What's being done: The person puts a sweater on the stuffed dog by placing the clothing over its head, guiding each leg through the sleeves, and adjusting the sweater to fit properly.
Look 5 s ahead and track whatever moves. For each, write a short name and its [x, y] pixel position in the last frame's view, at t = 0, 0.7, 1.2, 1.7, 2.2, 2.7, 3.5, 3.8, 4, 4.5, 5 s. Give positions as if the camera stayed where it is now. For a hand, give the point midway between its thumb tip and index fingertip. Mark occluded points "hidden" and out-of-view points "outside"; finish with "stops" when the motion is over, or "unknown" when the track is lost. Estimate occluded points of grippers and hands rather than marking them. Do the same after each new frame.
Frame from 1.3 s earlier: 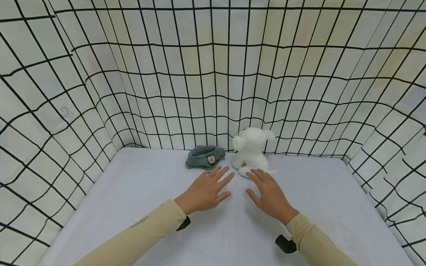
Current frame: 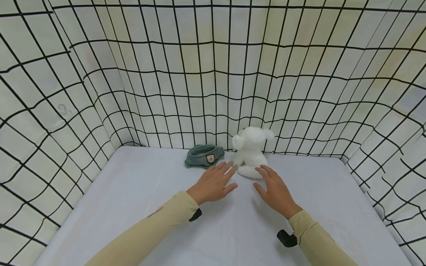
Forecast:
left hand: [229, 175] [233, 172] [232, 168] [234, 166] [234, 164] [234, 162] [234, 159] stops
right hand: [246, 176] [250, 174] [251, 172] [253, 170] [253, 168] [251, 165] [251, 163] [250, 162] [248, 160] stops

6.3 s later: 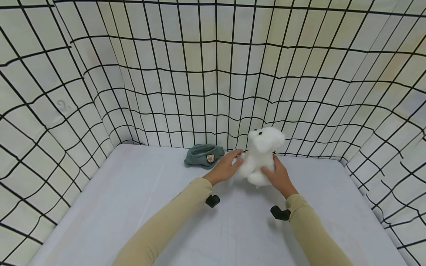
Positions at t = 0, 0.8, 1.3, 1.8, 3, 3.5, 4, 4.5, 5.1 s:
white stuffed dog: [260, 155] [260, 155] [257, 154] [255, 153] [252, 148] [251, 152] [249, 156] [248, 160] [247, 162]
left hand: [234, 154] [233, 152] [232, 151] [233, 153] [232, 155] [233, 159] [230, 162] [230, 166] [229, 168]
right hand: [256, 159] [255, 159] [251, 160] [250, 160] [250, 157] [249, 161] [248, 166] [247, 171] [247, 173]

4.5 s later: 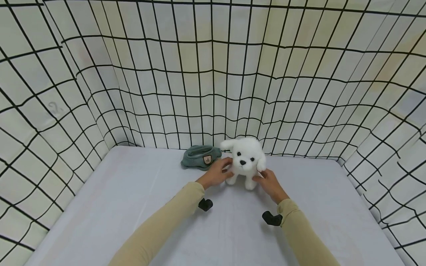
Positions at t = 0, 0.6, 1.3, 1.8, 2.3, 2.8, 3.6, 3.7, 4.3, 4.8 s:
left hand: [227, 167] [226, 169] [224, 171] [223, 175] [219, 178] [212, 178] [204, 180] [202, 179] [197, 177] [193, 173]
right hand: [245, 172] [244, 174] [247, 174] [248, 177] [244, 182] [237, 183] [225, 187] [223, 186] [213, 184] [208, 181]

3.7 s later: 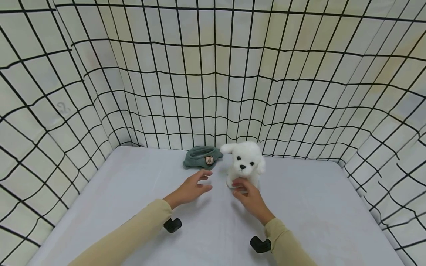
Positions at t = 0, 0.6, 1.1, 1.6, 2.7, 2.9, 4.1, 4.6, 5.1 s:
small green dog sweater: [202, 157] [202, 157] [202, 157] [202, 157] [203, 158] [204, 158] [200, 176] [201, 178] [201, 183]
left hand: [204, 179] [199, 177] [195, 173] [192, 168] [187, 161] [188, 160] [182, 180] [185, 180] [186, 175]
right hand: [224, 186] [215, 183] [210, 181] [207, 177] [203, 170] [203, 169] [202, 166] [203, 169] [204, 173]

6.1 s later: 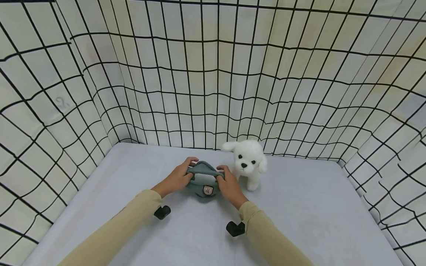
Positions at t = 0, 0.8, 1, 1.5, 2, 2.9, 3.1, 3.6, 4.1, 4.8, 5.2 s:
small green dog sweater: [204, 180] [211, 187] [214, 188] [230, 181] [243, 173] [248, 165] [249, 165] [249, 166] [251, 173] [253, 171] [252, 169]
left hand: [188, 165] [197, 174] [200, 174] [211, 170] [221, 163] [231, 152] [234, 154] [234, 157] [235, 158] [237, 159] [239, 158]
right hand: [209, 170] [217, 178] [221, 178] [237, 174] [250, 168] [252, 158] [251, 157] [251, 160] [254, 161] [256, 156] [247, 160]

